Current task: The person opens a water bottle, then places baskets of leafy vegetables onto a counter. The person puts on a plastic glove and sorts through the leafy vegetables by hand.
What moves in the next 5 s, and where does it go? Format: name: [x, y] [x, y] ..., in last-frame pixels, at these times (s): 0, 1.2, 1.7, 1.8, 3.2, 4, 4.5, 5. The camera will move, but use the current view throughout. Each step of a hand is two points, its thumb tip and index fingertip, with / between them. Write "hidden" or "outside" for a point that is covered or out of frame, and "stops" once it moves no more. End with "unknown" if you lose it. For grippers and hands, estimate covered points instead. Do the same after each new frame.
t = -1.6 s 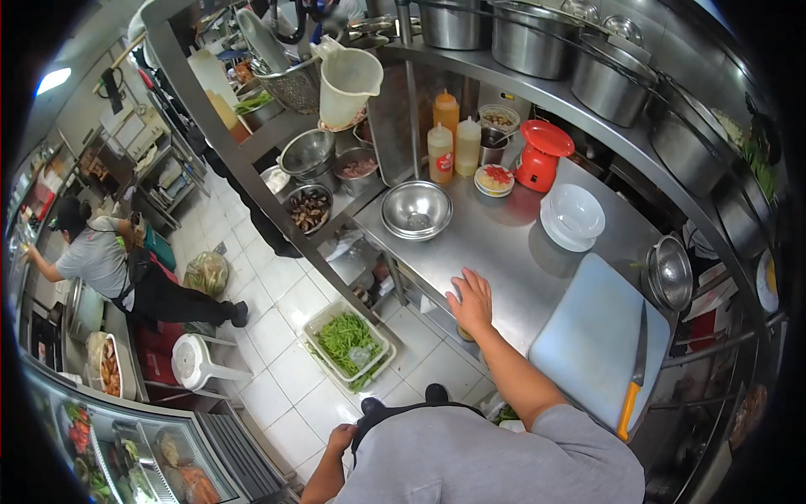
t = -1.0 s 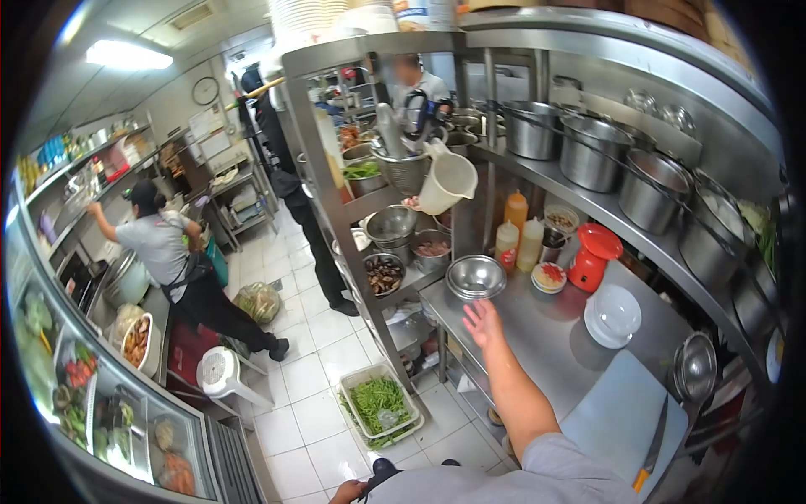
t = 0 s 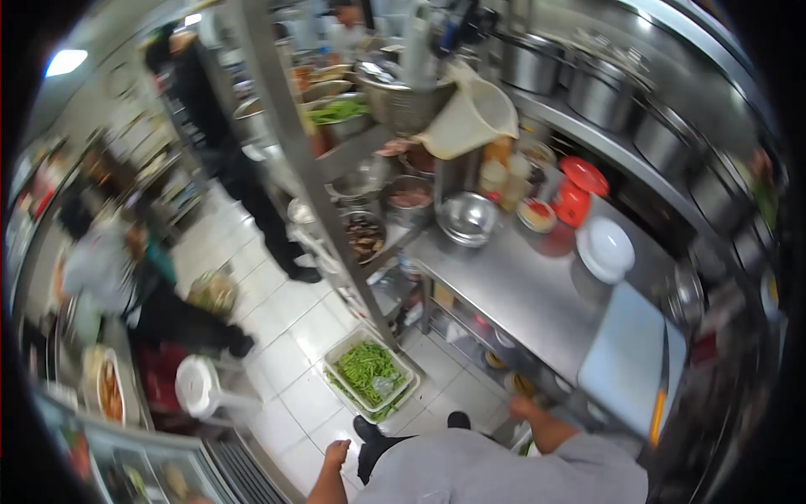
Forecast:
small white basket of leafy greens: [369, 370] [369, 370] [369, 370] [369, 370] [370, 371] [372, 379] [384, 405] [395, 416]
large white basket of leafy greens: [375, 378] [375, 378] [375, 378] [375, 378] [368, 380] [371, 391] [385, 419] [392, 411]
left hand: [349, 441]/[349, 447] [322, 374]/[322, 370] [304, 342]/[303, 342] [293, 344]/[292, 345] [286, 345]/[285, 343] [346, 346]/[341, 353] [362, 358]/[365, 360] [358, 302]/[379, 298]
right hand: [506, 405]/[508, 410] [430, 424]/[431, 429] [376, 445]/[378, 448] [356, 443]/[354, 448] [393, 405]/[399, 411] [387, 417]/[390, 418] [379, 461]/[383, 462] [336, 481]/[350, 475]

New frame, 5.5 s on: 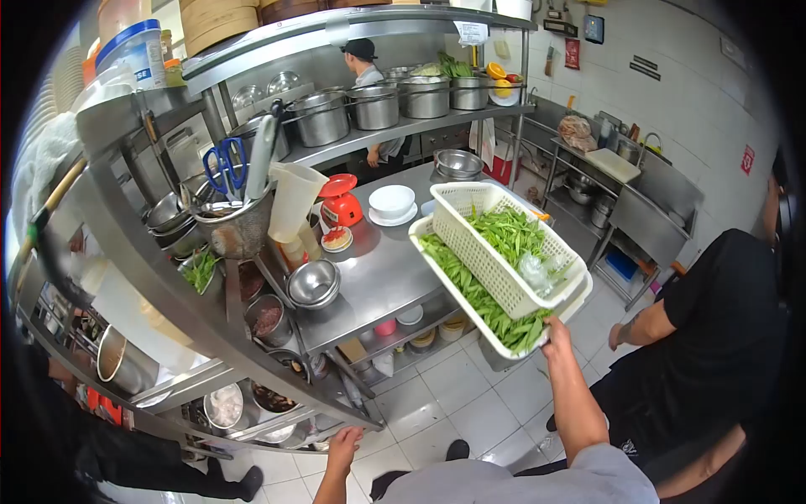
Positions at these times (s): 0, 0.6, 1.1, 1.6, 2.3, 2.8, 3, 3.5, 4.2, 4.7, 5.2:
small white basket of leafy greens: [506, 246] [495, 196] [493, 190] [499, 198] [424, 252] [414, 308] [414, 302] [399, 302] [397, 294] [404, 285] [404, 285]
large white basket of leafy greens: [494, 277] [484, 214] [487, 205] [507, 212] [508, 202] [502, 206] [502, 206] [500, 211] [490, 222] stops
clear plastic glove: [538, 272] [538, 272] [538, 272] [538, 272] [538, 272] [538, 272] [538, 272] [538, 272] [538, 272] [449, 281] [454, 227]
left hand: [356, 429]/[360, 428] [419, 349]/[418, 351] [461, 229]/[460, 228] [498, 187]/[484, 187] [436, 246]/[419, 243] [413, 340]/[401, 330] [411, 331]/[400, 321] [386, 325]/[379, 315] [388, 333]/[378, 332] [451, 288]/[443, 280] [433, 231]/[434, 229]
right hand: [545, 318]/[542, 314] [530, 246]/[528, 250] [549, 232]/[532, 247] [572, 217]/[565, 222] [565, 219]/[559, 219] [559, 221]/[559, 219] [559, 221]/[558, 222] [564, 220]/[558, 228] [536, 205]/[535, 204] [550, 184]/[548, 183] [524, 213]/[511, 205]

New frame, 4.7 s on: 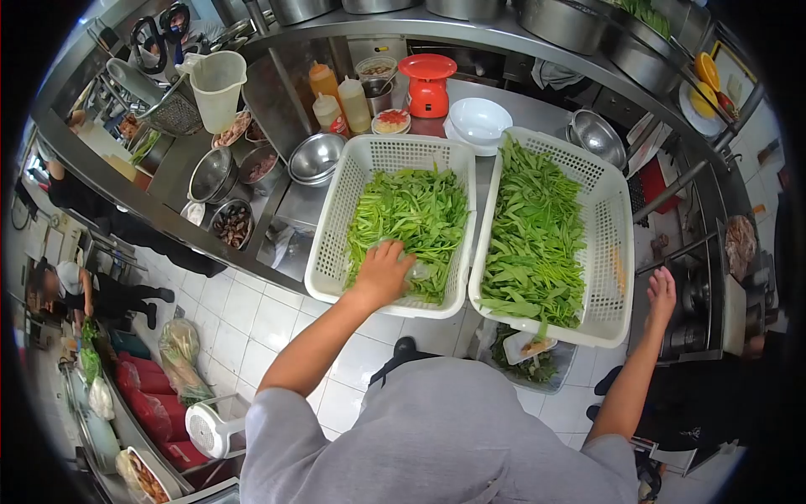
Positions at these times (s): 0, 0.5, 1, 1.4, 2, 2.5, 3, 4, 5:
clear plastic glove: [405, 265] [419, 222] [510, 271] [528, 282] [549, 273] [517, 266] [550, 220] [509, 288] [591, 270]
left hand: [405, 272]/[406, 257] [394, 200]/[406, 198] [444, 262]/[455, 260] [435, 252]/[428, 250] [474, 272]/[470, 271] [452, 218]/[458, 226] [498, 252]/[506, 214] [510, 269]/[508, 256] [548, 319]/[559, 310]
right hand: [660, 274]/[661, 269] [537, 298]/[537, 265] [484, 258]/[497, 259] [530, 263]/[538, 255] [558, 248]/[560, 238] [528, 240]/[525, 229] [562, 199]/[562, 193] [521, 251]/[523, 240] [580, 278]/[580, 251]

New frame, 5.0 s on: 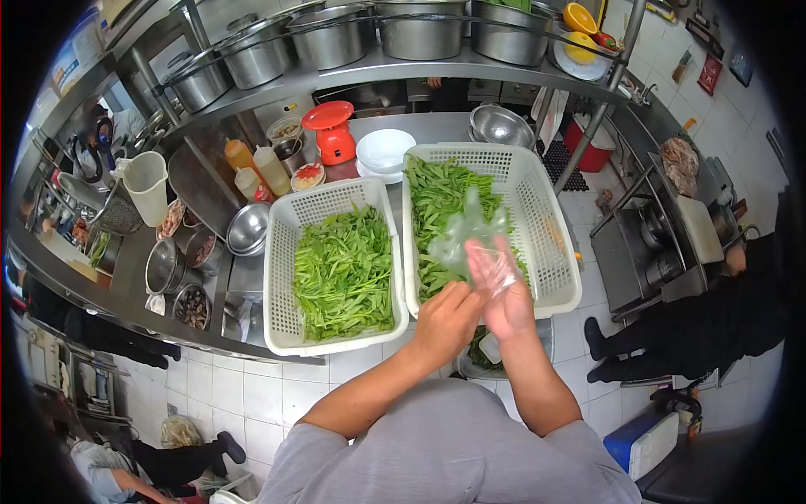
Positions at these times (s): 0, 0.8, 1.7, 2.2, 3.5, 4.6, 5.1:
clear plastic glove: [476, 246] [511, 260] hidden hidden hidden hidden hidden
leafy green stalks: hidden hidden hidden hidden [357, 274] [362, 274] [334, 265]
left hand: [479, 305]/[485, 293] [489, 330]/[498, 321] [357, 302]/[360, 294] [349, 288]/[349, 284] [354, 270]/[353, 266] [360, 284]/[359, 279] [310, 276]/[312, 263]
right hand: [498, 259]/[494, 235] [550, 249]/[517, 221] [538, 287]/[534, 279] [522, 298]/[522, 294] [375, 260]/[370, 250] [384, 269]/[378, 264] [434, 187]/[424, 199]

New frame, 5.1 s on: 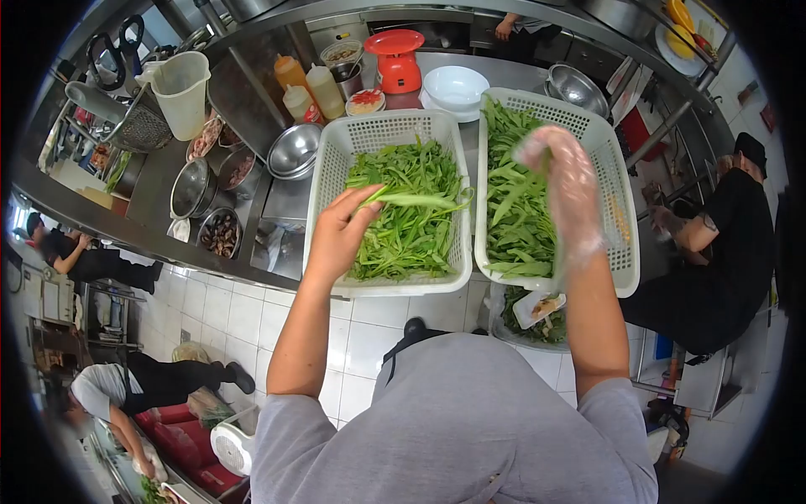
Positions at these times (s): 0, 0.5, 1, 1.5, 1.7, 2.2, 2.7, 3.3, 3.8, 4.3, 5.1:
large white basket of leafy greens: [554, 192] [554, 192] [554, 192] [554, 192] [554, 192] [554, 192] [554, 192] [554, 192] [554, 192] [567, 203] [593, 249]
leafy green stalks: [409, 199] [429, 210] [422, 202] [440, 200] [440, 210] [453, 217] [425, 242] [406, 243] [378, 230] [444, 189] [526, 145]
left hand: [378, 208]/[381, 194] [413, 233]/[409, 223] [403, 206]/[401, 203] [410, 216]/[408, 209] [415, 222]/[413, 213] [427, 227]/[427, 218] [406, 244]/[407, 233] [382, 243]/[379, 239] [365, 242]/[365, 238] [430, 197]/[425, 190] [519, 149]/[511, 147]
right hand: [551, 134]/[535, 144] [573, 227]/[562, 234] [573, 242]/[562, 248] [508, 197]/[505, 181] [482, 202]/[481, 189] [495, 218]/[496, 210] [638, 130]/[626, 129] [638, 175]/[637, 172] [604, 315]/[594, 318] [585, 297]/[580, 308] [655, 338]/[653, 347]

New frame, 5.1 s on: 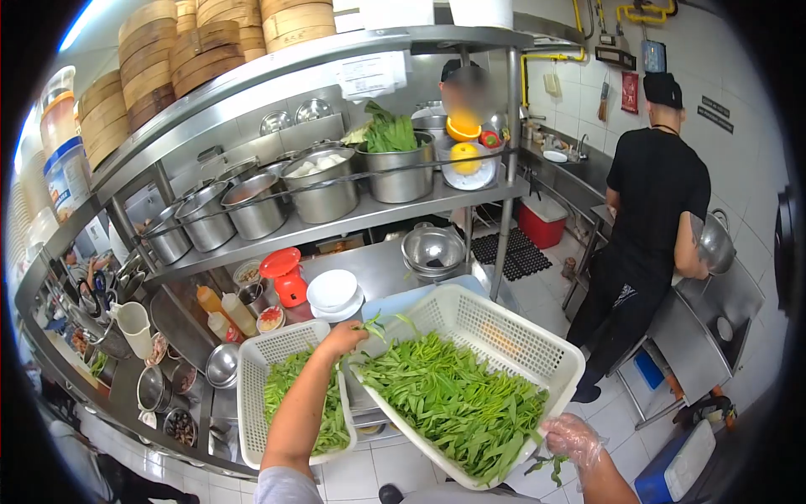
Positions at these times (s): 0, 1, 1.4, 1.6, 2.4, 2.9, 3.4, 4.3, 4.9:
large white basket of leafy greens: [466, 382] [436, 375] [417, 376] [415, 381] [416, 362] stops
leafy green stalks: [375, 329] [386, 474] [443, 477] [465, 468] [461, 446] [439, 449] [398, 461] hidden hidden
left hand: [368, 335]/[366, 335] [391, 477]/[389, 476] [446, 474]/[447, 467] [467, 472]/[466, 457] [476, 443]/[481, 437] [455, 452]/[460, 443] [415, 470]/[414, 458] [504, 445]/[505, 433] [476, 448]/[470, 438]
right hand: [546, 423]/[549, 431] [494, 298]/[497, 290] [455, 288]/[457, 280] [434, 288]/[435, 282] [445, 281]/[444, 277] [432, 302]/[433, 299] [426, 334]/[420, 305] [579, 343]/[573, 339] [534, 357]/[533, 344]

